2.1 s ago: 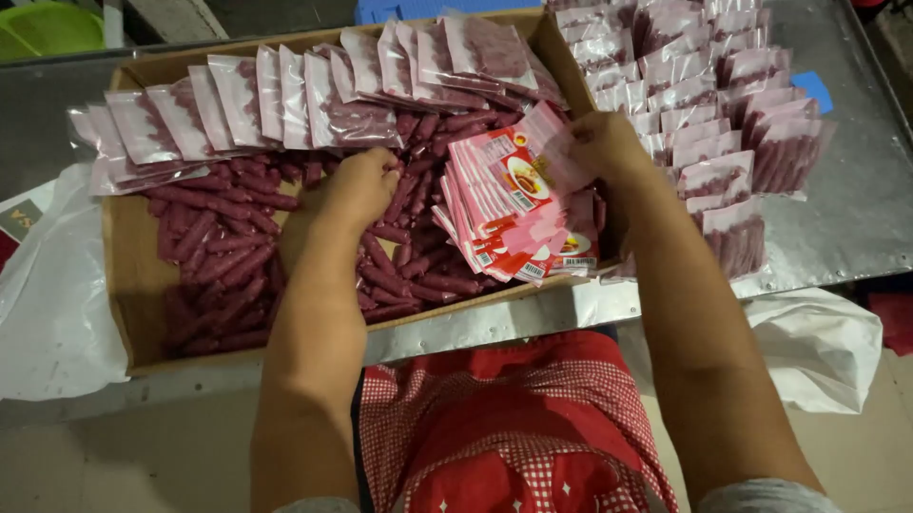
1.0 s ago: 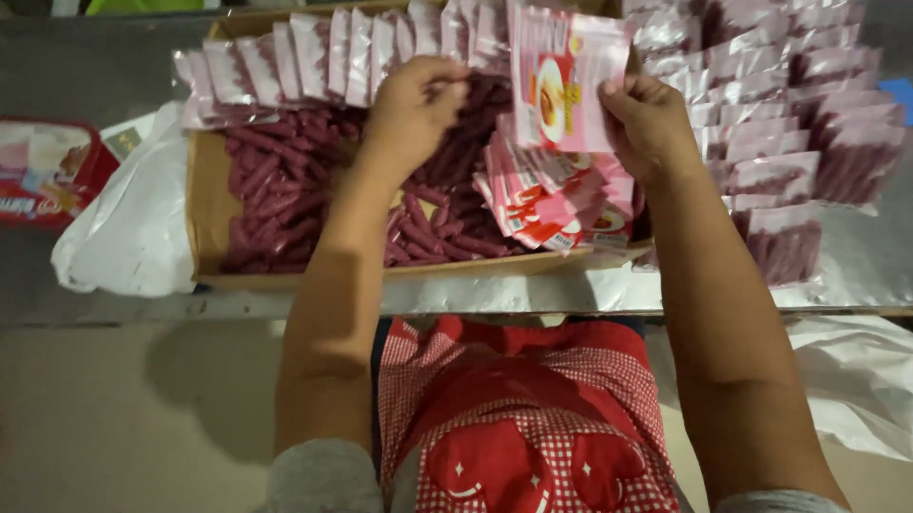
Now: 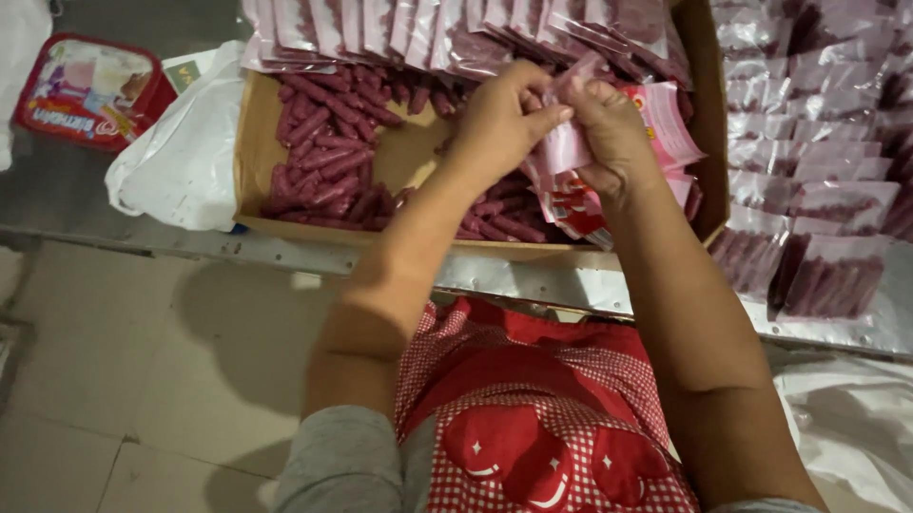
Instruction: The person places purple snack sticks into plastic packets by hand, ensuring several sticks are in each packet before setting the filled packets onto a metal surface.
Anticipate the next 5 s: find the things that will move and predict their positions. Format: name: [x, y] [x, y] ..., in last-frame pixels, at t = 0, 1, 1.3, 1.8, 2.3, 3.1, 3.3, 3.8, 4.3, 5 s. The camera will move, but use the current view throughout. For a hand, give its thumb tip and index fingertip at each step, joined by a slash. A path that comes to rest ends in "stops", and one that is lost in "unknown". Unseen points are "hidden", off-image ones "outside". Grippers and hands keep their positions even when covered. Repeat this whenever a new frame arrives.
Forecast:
pink printed plastic packet: [568, 125] [534, 123] [530, 136] [525, 136] [523, 138] [522, 138] [516, 142] [501, 137] [497, 112] [497, 106]
bunch of purple snack sticks: hidden hidden hidden hidden [325, 107] [395, 125] [386, 119] [460, 178] [469, 173] [467, 152]
left hand: [565, 113]/[552, 96] [494, 127]/[502, 104] [465, 115]/[454, 86] [348, 169]/[346, 148] [340, 122]/[324, 119] [406, 151]/[404, 120] [403, 119]/[401, 106] [467, 161]/[488, 140] [488, 178]/[493, 143] [484, 161]/[479, 139]
right hand: [568, 81]/[579, 101] [561, 102]/[543, 99] [543, 111]/[554, 84] [545, 109]/[545, 99] [547, 110]/[547, 99] [544, 112]/[543, 97] [538, 118]/[531, 100] [494, 109]/[486, 96] [493, 108]/[482, 105] [483, 111]/[475, 110]

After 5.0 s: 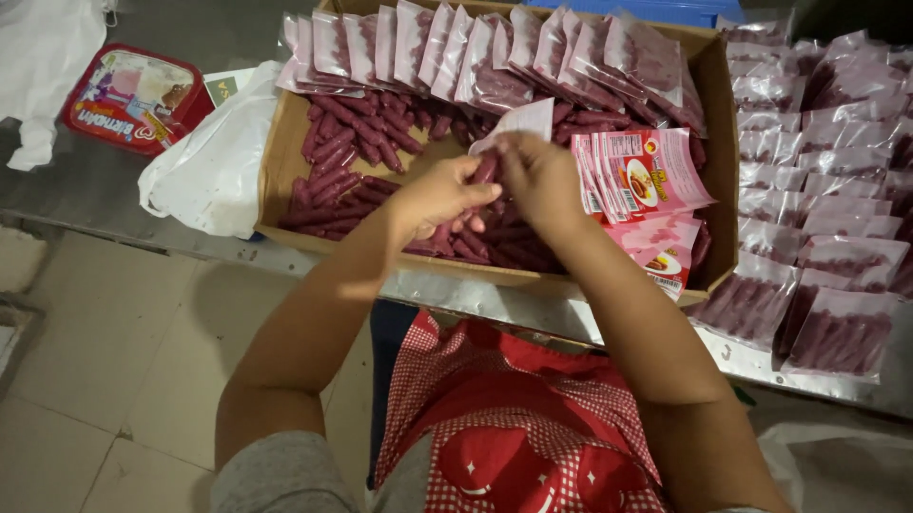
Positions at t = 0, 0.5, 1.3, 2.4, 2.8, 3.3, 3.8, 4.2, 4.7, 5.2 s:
pink printed plastic packet: [514, 143] [494, 169] [511, 176] [497, 145] [492, 151] [514, 155] [561, 136] [550, 142] [560, 133] [681, 41]
bunch of purple snack sticks: [482, 182] [501, 175] [511, 189] [498, 167] [492, 171] [511, 164] [557, 145] [549, 146] [556, 141] [677, 48]
left hand: [497, 192]/[495, 171] [473, 113]/[474, 141] [501, 189]/[503, 187] [479, 205]/[487, 157] [473, 217]/[472, 191] [506, 182]/[497, 145] [549, 142]/[550, 135] [520, 93]/[516, 50] [538, 59]/[547, 59] outside
right hand: [500, 146]/[492, 144] [518, 130]/[509, 133] [532, 138]/[525, 113] [529, 147]/[513, 149] [526, 147]/[513, 146] [550, 145]/[506, 141] [556, 150]/[559, 134] [557, 143]/[546, 110] [590, 117]/[547, 109] [606, 131]/[582, 133]

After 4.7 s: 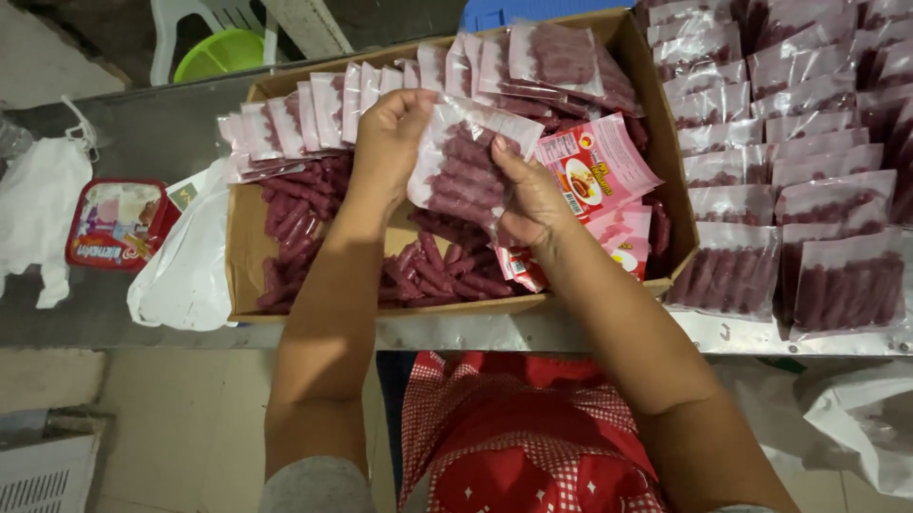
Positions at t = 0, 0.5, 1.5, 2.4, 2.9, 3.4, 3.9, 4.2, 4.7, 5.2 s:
pink printed plastic packet: [472, 162] [563, 43] [596, 58] stops
pink printed plastic packet: [595, 171] [595, 171] [581, 169] [587, 152] [476, 176] [452, 167] [525, 166] [518, 155] [503, 168] [463, 201]
bunch of purple snack sticks: [469, 172] [560, 51] [601, 61] stops
bunch of purple snack sticks: hidden hidden hidden hidden hidden hidden hidden hidden [411, 194] [394, 237]
left hand: [428, 101]/[439, 98] outside [528, 186]/[513, 170] [517, 178]/[513, 168] [426, 139]/[427, 127] [443, 145]/[442, 150] [454, 197]/[433, 167] [426, 201]/[436, 170] [412, 225]/[425, 196] [404, 232]/[406, 215]
right hand: [493, 142]/[460, 141] [537, 138]/[512, 147] [618, 154]/[637, 150] [624, 145]/[614, 139] [498, 125]/[509, 141] [460, 151]/[467, 158] [550, 115]/[544, 99] [540, 123]/[538, 98] [522, 135]/[513, 116] [463, 166]/[452, 151]

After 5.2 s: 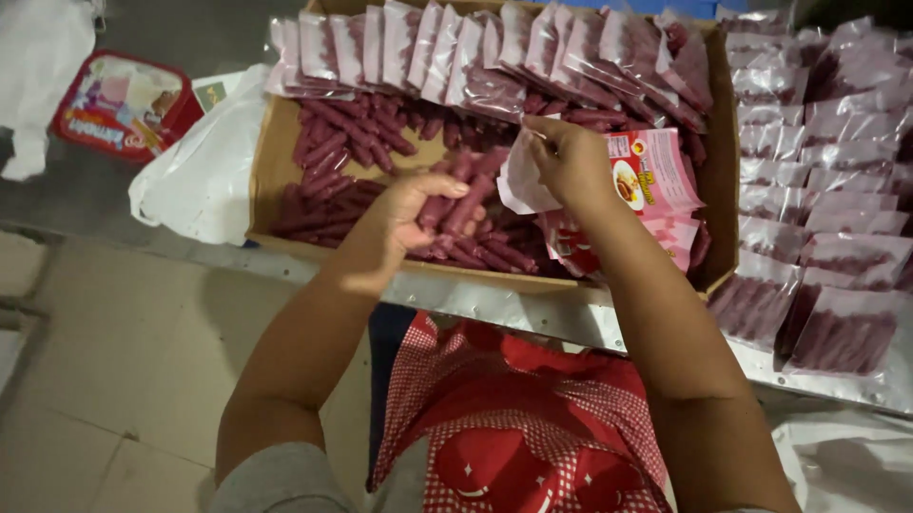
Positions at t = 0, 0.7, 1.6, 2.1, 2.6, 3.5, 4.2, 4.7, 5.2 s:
pink printed plastic packet: [528, 174] [513, 190] [490, 178] [494, 185] [512, 187] [573, 129] [575, 139] [569, 151] [580, 133]
bunch of purple snack sticks: [459, 192] [459, 192] [472, 179] [479, 172] [511, 198] [572, 139] [571, 145] [564, 156] [575, 138]
left hand: [474, 190]/[475, 172] [478, 181]/[475, 168] [479, 186]/[470, 143] [485, 182]/[477, 156] [496, 190]/[499, 184] [566, 184]/[580, 120] [545, 131]/[544, 121] [521, 141]/[522, 141] [532, 151]/[528, 137]
right hand: [531, 139]/[522, 120] [500, 148]/[492, 140] [495, 140]/[485, 136] [496, 144]/[485, 145] [513, 151]/[500, 154] [585, 133]/[572, 129] [613, 136]/[584, 107] [596, 132]/[565, 114] [569, 147]/[584, 111]

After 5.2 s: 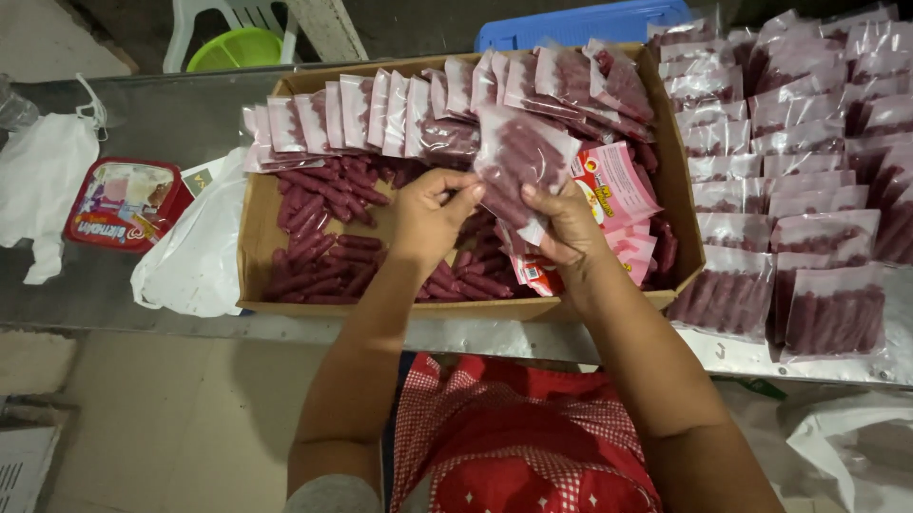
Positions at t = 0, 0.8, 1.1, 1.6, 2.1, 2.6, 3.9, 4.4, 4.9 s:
pink printed plastic packet: [521, 168] [521, 185] [438, 142] [286, 122] [272, 123] stops
pink printed plastic packet: [603, 190] [603, 190] [603, 190] [603, 190] [603, 190] [603, 188] [478, 159] [485, 173] [555, 145]
bunch of purple snack sticks: [518, 172] [517, 193] [434, 147] [286, 125] [275, 124] stops
left hand: [483, 190]/[478, 178] [520, 149]/[503, 159] [414, 114]/[449, 130] [268, 94]/[243, 79] [403, 144]/[410, 119] [579, 180]/[530, 151] [443, 146]/[422, 100] [481, 156]/[477, 164] [452, 246]/[452, 195]
right hand: [516, 181]/[524, 146] [557, 156]/[518, 160] [583, 151]/[552, 161] [589, 155]/[563, 165] [632, 143]/[609, 145] [754, 149]/[748, 149] [496, 146]/[497, 151] [492, 148]/[499, 173] [579, 115]/[571, 106]

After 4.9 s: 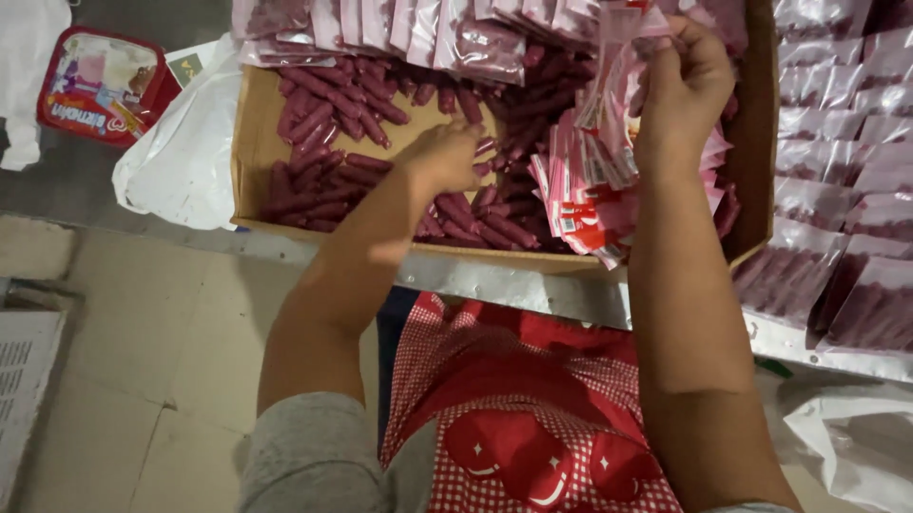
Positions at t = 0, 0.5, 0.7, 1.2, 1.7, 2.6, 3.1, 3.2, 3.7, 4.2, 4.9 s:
pink printed plastic packet: [628, 78] [597, 94] [599, 90] [611, 98] [596, 124] [553, 159] [449, 179] [426, 174] [421, 188] [364, 227] [336, 228]
bunch of purple snack sticks: [481, 151] [450, 108] [382, 90] [376, 89] [380, 132] [495, 170] [457, 136] [452, 140] [466, 127] [491, 160] [497, 141]
left hand: [478, 187]/[484, 125] [455, 126]/[468, 122] [397, 118]/[364, 87] [392, 114]/[364, 91] [397, 138]/[393, 128] [513, 190]/[504, 135] [459, 162]/[453, 112] [450, 165]/[445, 117] [475, 130]/[459, 95] [488, 134]/[474, 78] [489, 100]/[518, 44]
right hand: [662, 41]/[656, 27] [645, 44]/[639, 35] [628, 46]/[623, 37] [601, 59]/[601, 40] [581, 74]/[572, 58] [543, 95]/[533, 79] [500, 87]/[492, 100] [493, 84]/[483, 89] [488, 90]/[476, 91] [485, 95]/[470, 94] [548, 148]/[497, 122]

